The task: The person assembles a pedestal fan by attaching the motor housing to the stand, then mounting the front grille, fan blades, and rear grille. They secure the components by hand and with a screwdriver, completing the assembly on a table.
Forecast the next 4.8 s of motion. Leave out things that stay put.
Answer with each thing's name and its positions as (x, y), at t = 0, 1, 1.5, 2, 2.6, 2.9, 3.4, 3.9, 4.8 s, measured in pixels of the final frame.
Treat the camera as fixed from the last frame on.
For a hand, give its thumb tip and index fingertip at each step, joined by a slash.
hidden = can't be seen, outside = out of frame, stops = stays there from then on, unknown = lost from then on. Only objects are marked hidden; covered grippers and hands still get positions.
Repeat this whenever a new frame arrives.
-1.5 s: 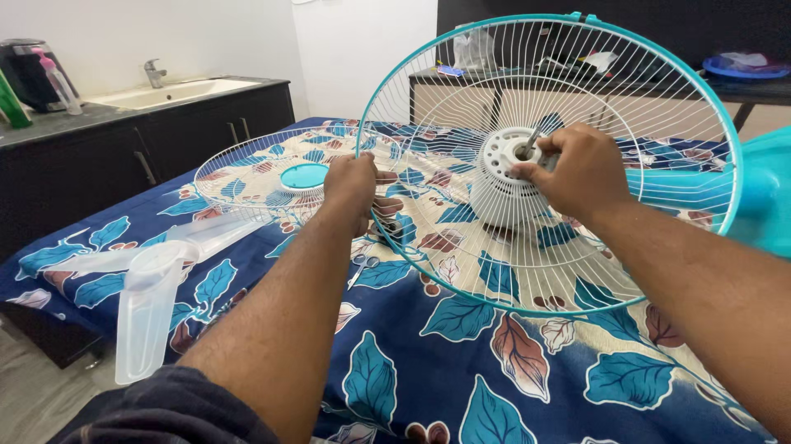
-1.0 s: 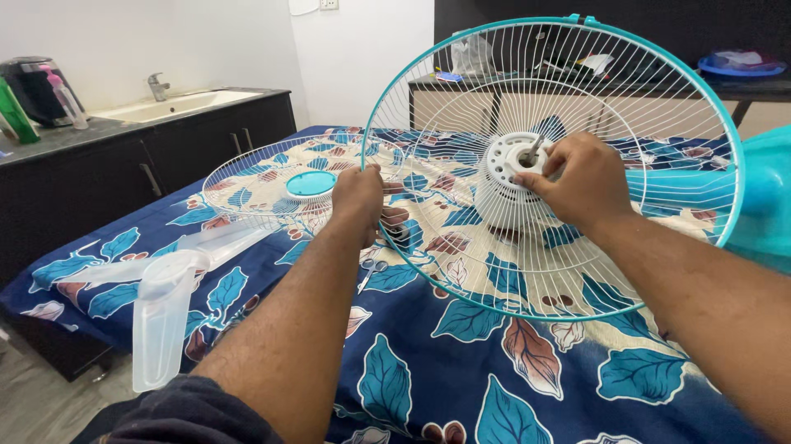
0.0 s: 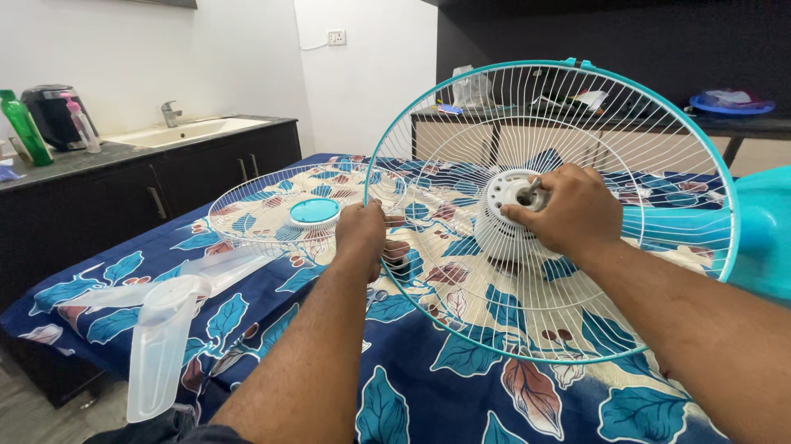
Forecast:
right hand: (500, 214)/(537, 193) (511, 216)/(550, 200) (512, 212)/(538, 186) (512, 213)/(547, 197) (509, 212)/(548, 196) (505, 221)/(540, 174) (510, 227)/(550, 204) (515, 220)/(549, 176) (518, 231)/(554, 176)

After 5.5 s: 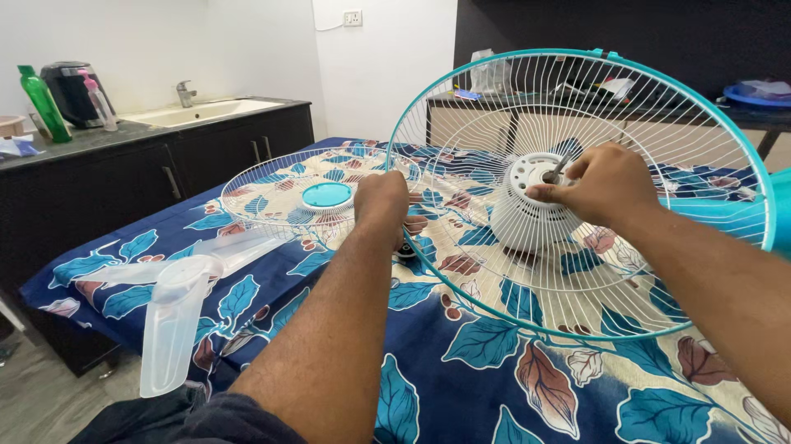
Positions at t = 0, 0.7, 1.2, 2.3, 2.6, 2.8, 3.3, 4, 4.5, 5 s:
teal-rimmed wire fan grille on motor housing: (565, 189) (566, 186) (575, 187) (573, 193) (572, 199) (570, 198) (566, 204) (566, 169) (563, 160) (563, 167)
white plastic locking nut: (551, 180) (560, 183) (560, 183) (560, 183) (563, 198) (562, 196) (560, 206) (560, 160) (555, 154) (555, 160)
left hand: (394, 184)/(393, 189) (397, 187)/(400, 190) (406, 165)/(406, 166) (551, 252)/(554, 167) (541, 255)/(540, 165) (557, 242)/(533, 158) (483, 183)/(471, 157) (375, 166)/(438, 167) (461, 161)/(463, 160) (471, 196)/(476, 194)
right hand: (533, 198)/(578, 187) (572, 205)/(599, 165) (590, 212)/(619, 166) (584, 231)/(623, 184) (581, 234)/(579, 191) (576, 234)/(575, 226) (537, 239)/(579, 199) (543, 174)/(573, 159) (564, 169)/(559, 149) (574, 171)/(555, 145)

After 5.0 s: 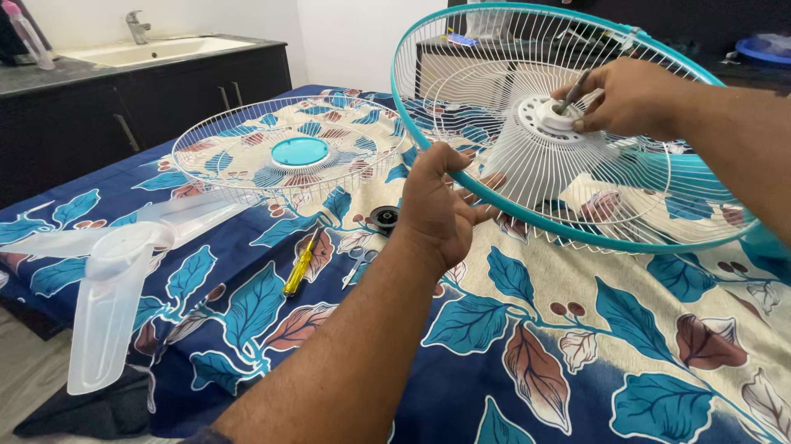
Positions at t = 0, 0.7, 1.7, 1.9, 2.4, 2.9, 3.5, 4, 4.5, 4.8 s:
left hand: (459, 157)/(465, 155) (464, 157)/(468, 155) (463, 159)/(466, 159) (463, 160)/(463, 161) (462, 162)/(468, 161) (450, 171)/(462, 165) (480, 147)/(484, 155) (469, 149)/(473, 149) (461, 140)/(483, 150) (462, 141)/(476, 149)
right hand: (576, 130)/(557, 99) (555, 139)/(568, 86) (556, 148)/(585, 126) (554, 146)/(584, 107) (555, 151)/(583, 123) (551, 153)/(559, 109) (560, 124)/(574, 102) (548, 129)/(588, 121) (560, 128)/(570, 103) (555, 130)/(576, 101)

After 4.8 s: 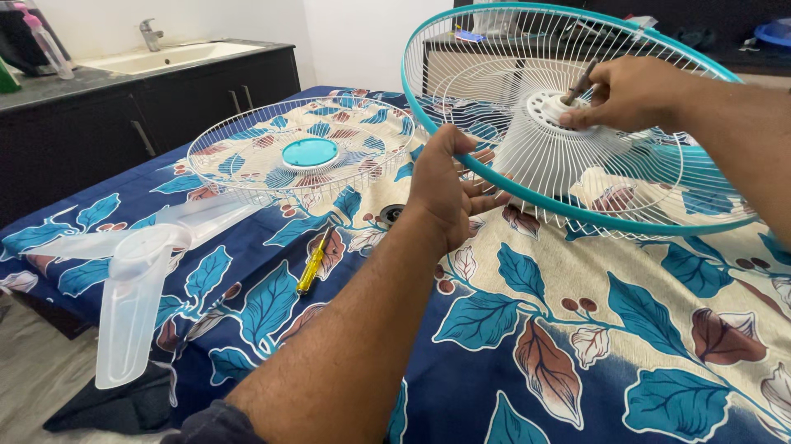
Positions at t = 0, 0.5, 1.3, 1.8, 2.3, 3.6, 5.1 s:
teal-rimmed wire fan grille on motor housing: (572, 116) (580, 120) (568, 142) (573, 143) (567, 146) (565, 150) (560, 155)
white plastic locking nut: (566, 106) (570, 106) (560, 129) (565, 127) (560, 136) stops
left hand: (467, 140)/(482, 148) (467, 157)/(475, 155) (433, 221)/(449, 185) (437, 224)/(451, 188) (432, 226)/(445, 194) stops
right hand: (561, 127)/(583, 97) (545, 109)/(596, 118) (545, 153)/(549, 112) (541, 126)/(584, 129) (558, 171)/(592, 135) (540, 157)/(559, 115) (548, 173)/(596, 140)

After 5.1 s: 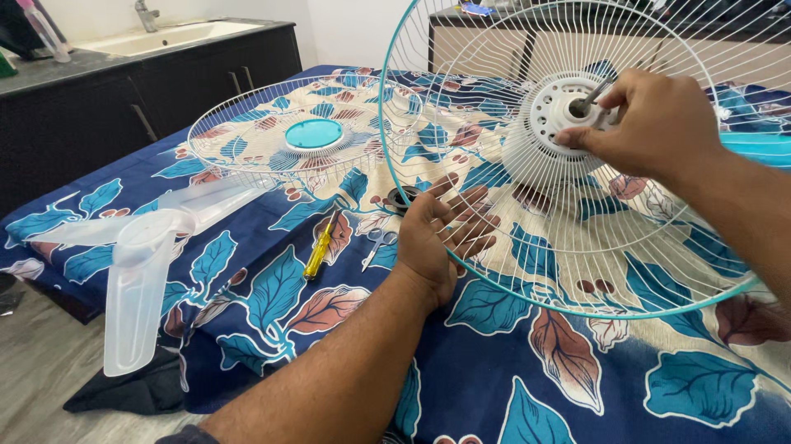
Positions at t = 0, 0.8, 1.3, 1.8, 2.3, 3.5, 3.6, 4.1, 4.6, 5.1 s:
translucent three-blade fan propeller: (148, 231) (148, 231) (148, 231) (148, 231) (148, 231) (148, 231) (148, 231) (148, 231) (146, 232) (94, 253)
left hand: (443, 206)/(458, 177) (444, 204)/(457, 175) (440, 195)/(458, 174) (441, 201)/(457, 173) (438, 200)/(459, 174) (428, 194)/(427, 175) (423, 195)/(415, 180) (370, 179)/(355, 173) (187, 279)/(114, 260) (126, 320)/(55, 323)
right hand: (563, 146)/(616, 109) (583, 138)/(587, 81) (590, 126)/(576, 87) (592, 133)/(580, 89) (572, 151)/(616, 104) (551, 157)/(607, 123) (554, 175)/(610, 127) (477, 226)/(505, 202) (299, 315)/(309, 284) (293, 320)/(296, 263)

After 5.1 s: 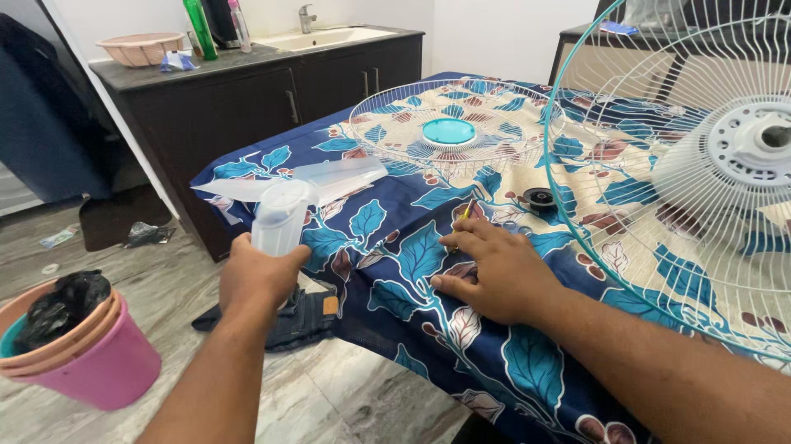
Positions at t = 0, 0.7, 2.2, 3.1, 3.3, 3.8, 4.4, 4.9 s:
teal-rimmed wire fan grille on motor housing: (742, 146) (742, 146) (742, 146) (742, 146) (742, 146) (742, 146) (742, 146) outside
translucent three-blade fan propeller: (285, 197) (402, 114) outside outside outside outside outside outside
left hand: (306, 254)/(255, 244) (452, 276)/(344, 202) (646, 265)/(620, 225) (643, 275)/(618, 237) (643, 275)/(619, 236) (644, 273)/(620, 235) (646, 273)/(623, 236) (649, 275)/(570, 196)
right hand: (439, 287)/(444, 239) (485, 258)/(483, 231) outside outside outside outside outside outside

